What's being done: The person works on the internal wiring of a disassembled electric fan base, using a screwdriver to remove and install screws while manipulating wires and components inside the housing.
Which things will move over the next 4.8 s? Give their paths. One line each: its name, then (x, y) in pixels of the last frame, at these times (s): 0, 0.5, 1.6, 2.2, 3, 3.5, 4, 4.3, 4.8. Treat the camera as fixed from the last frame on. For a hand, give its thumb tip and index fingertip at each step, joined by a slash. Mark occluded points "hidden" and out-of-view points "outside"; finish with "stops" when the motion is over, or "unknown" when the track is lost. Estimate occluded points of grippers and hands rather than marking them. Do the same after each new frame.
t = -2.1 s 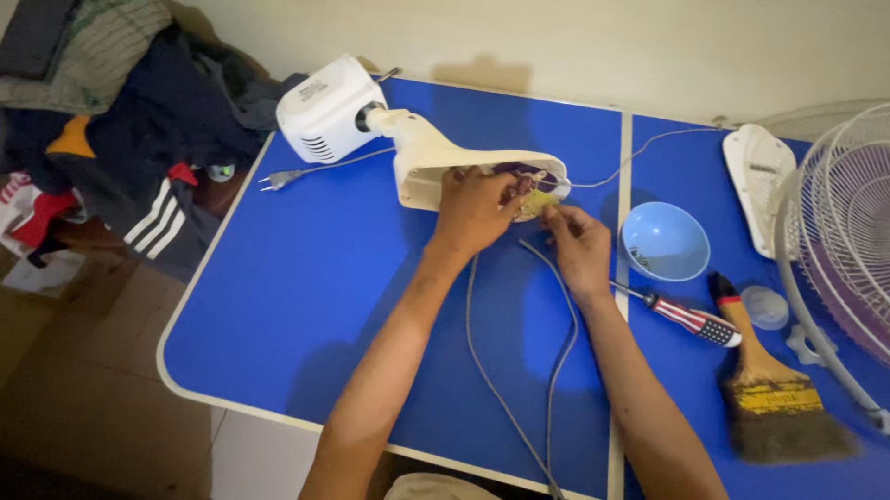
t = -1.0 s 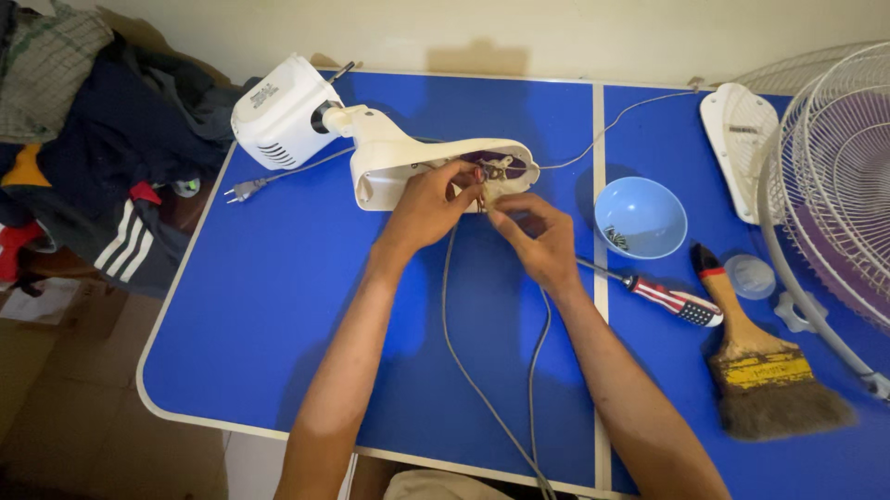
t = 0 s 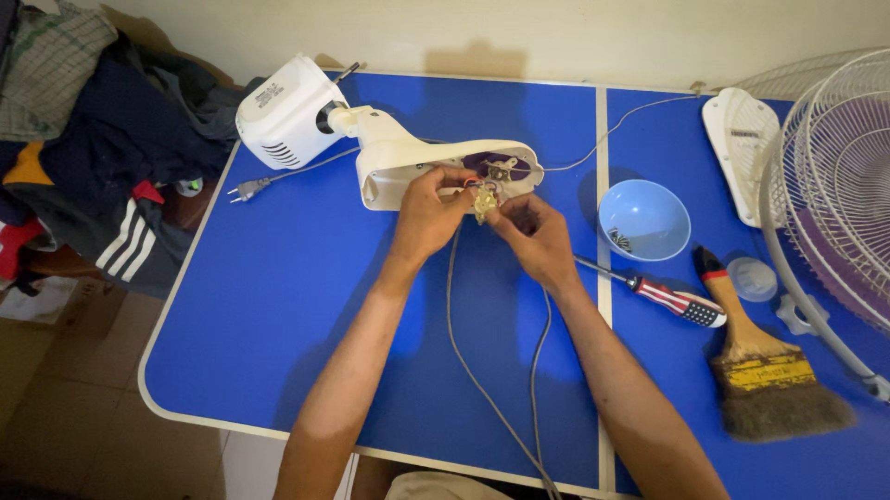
yellowish wired switch: (484, 203) (481, 206) (498, 196) (502, 190) (500, 176) stops
left hand: (471, 191)/(470, 179) (470, 195)/(469, 182) (482, 205)/(476, 182) (486, 194)/(478, 185) (487, 182)/(481, 171) stops
right hand: (493, 216)/(502, 214) (500, 212)/(506, 198) (504, 212)/(509, 198) (521, 207)/(531, 164) (510, 189)/(524, 160) (514, 180)/(519, 169) stops

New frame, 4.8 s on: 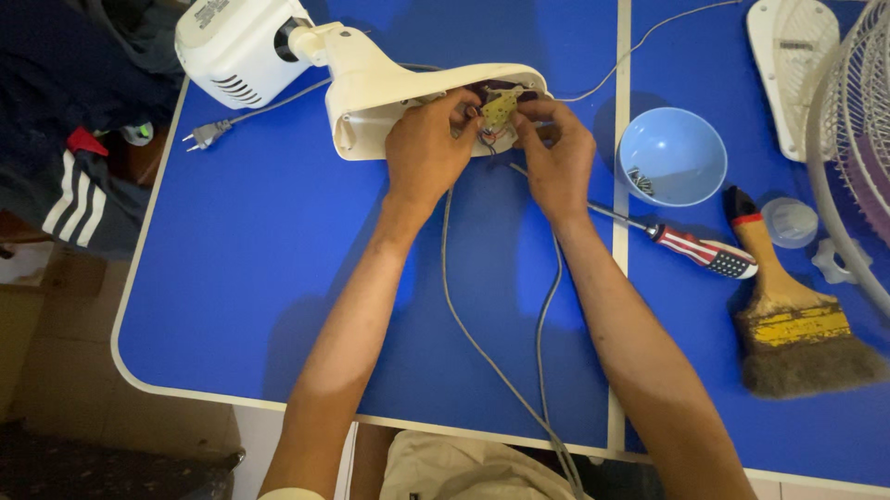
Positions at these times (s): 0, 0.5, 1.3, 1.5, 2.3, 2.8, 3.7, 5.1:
yellowish wired switch: (498, 111) (500, 109) (466, 161) stops
left hand: (482, 120)/(478, 101) (485, 129)/(476, 105) (469, 171)/(457, 152) (467, 171)/(456, 150) (468, 170)/(456, 152) (473, 168)/(456, 152) stops
right hand: (516, 116)/(520, 108) (517, 116)/(522, 102) (494, 166)/(504, 139) (493, 169)/(502, 151) (502, 132)/(512, 121) (503, 120)/(508, 114) (506, 116)/(512, 109) (488, 113)/(504, 106)

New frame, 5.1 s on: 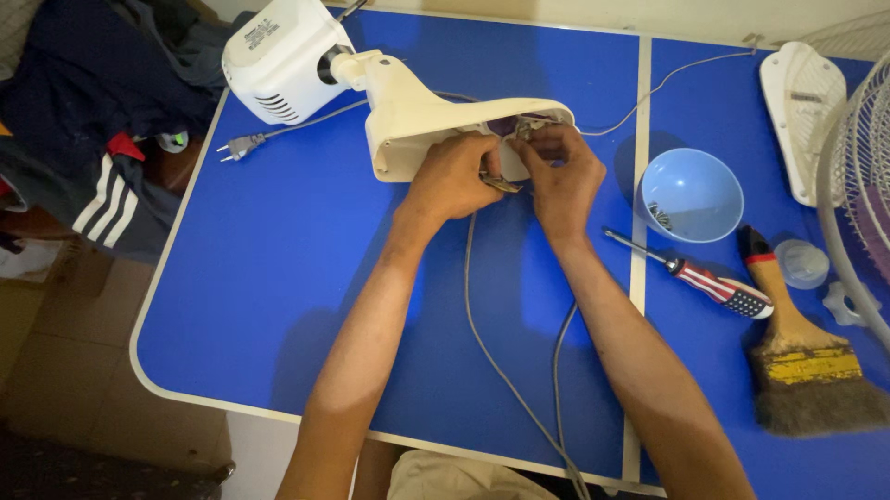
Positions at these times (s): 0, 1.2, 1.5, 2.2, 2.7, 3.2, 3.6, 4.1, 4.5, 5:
yellowish wired switch: (499, 183) (499, 183) (498, 183) (502, 187) (497, 201) stops
left hand: (503, 192)/(488, 175) (507, 189)/(488, 175) (505, 189)/(488, 175) (519, 195)/(506, 177) (495, 159)/(491, 141) (500, 160)/(495, 139) (505, 159)/(497, 143) (505, 162)/(500, 146) (505, 158)/(496, 143) (500, 152)/(495, 135)
right hand: (518, 141)/(533, 136) (521, 143)/(533, 130) (523, 143)/(533, 129) (522, 147)/(540, 134) (524, 154)/(532, 156) (535, 152)/(550, 122) (533, 143)/(548, 127) (536, 142)/(548, 128) (528, 140)/(549, 129) (526, 145)/(551, 138)

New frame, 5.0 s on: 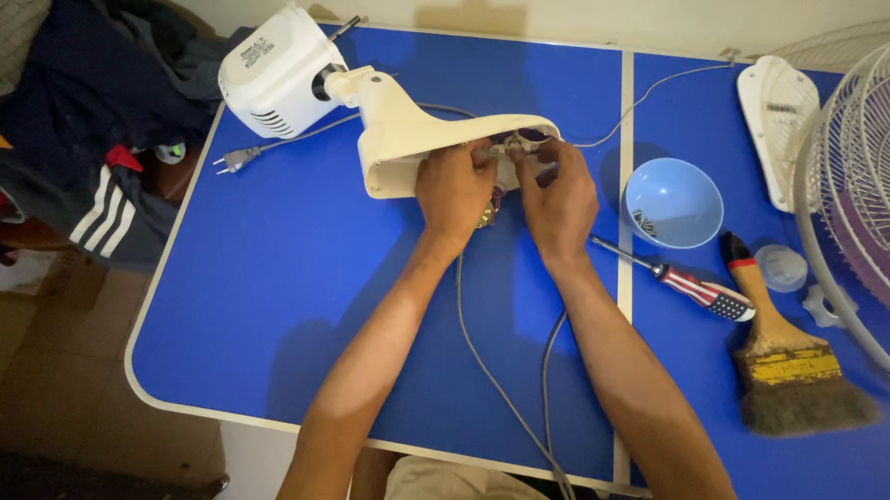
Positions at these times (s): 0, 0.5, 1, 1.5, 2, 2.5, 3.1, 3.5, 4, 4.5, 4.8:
left hand: (491, 162)/(485, 145) (495, 148)/(487, 150) (492, 146)/(488, 139) (494, 146)/(489, 143) (493, 145)/(490, 142) (491, 149)/(487, 145) (490, 147)/(483, 148) (487, 150)/(483, 147) (480, 150)/(482, 144) stops
right hand: (516, 155)/(541, 148) (515, 154)/(537, 150) (514, 160)/(536, 148) (525, 166)/(538, 141) (527, 165)/(536, 142) (626, 172)/(633, 166) (649, 223)/(646, 213) (643, 182)/(649, 174) (496, 162)/(498, 154) (508, 159)/(504, 149) (508, 166)/(501, 153)

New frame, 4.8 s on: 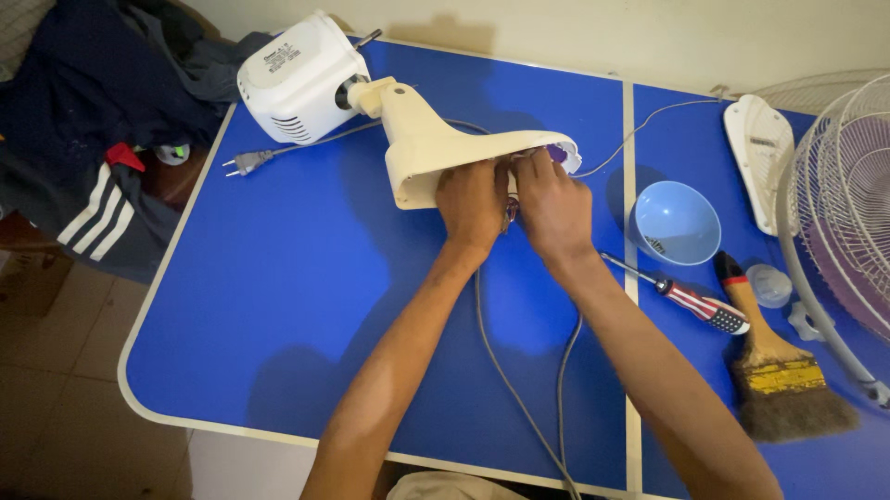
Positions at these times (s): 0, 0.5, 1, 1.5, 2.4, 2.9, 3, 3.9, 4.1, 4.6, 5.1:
flag-patterned screwdriver: (684, 297) (684, 297) (684, 297) (673, 293) (553, 256) (540, 234) (539, 233) (524, 240) (523, 240) stops
right hand: (529, 182)/(523, 169) (523, 169)/(524, 162) (519, 165)/(532, 171) (669, 297)/(679, 283) (557, 265)/(559, 258) (536, 238)/(540, 242) (535, 239)/(539, 241) (531, 232)/(514, 244) (529, 234)/(514, 245) (517, 237)/(515, 242) (514, 236)/(513, 243)

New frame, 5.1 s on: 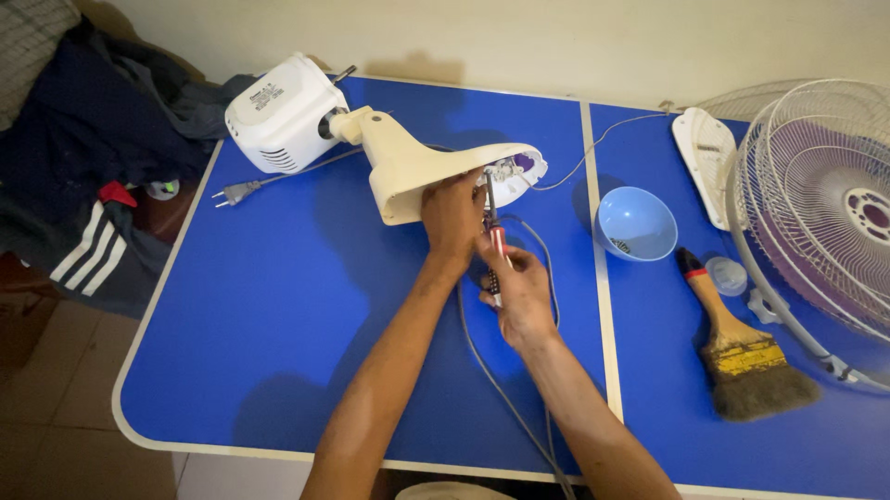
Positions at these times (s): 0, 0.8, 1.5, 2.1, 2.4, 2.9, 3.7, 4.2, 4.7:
right hand: (491, 241)/(490, 248) (488, 238)/(491, 245) (507, 232)/(495, 245) (487, 234)/(489, 236) (511, 230)/(495, 236) (507, 223)/(491, 230) (493, 230)/(495, 237) (491, 230)/(499, 235) (487, 226)/(489, 234)

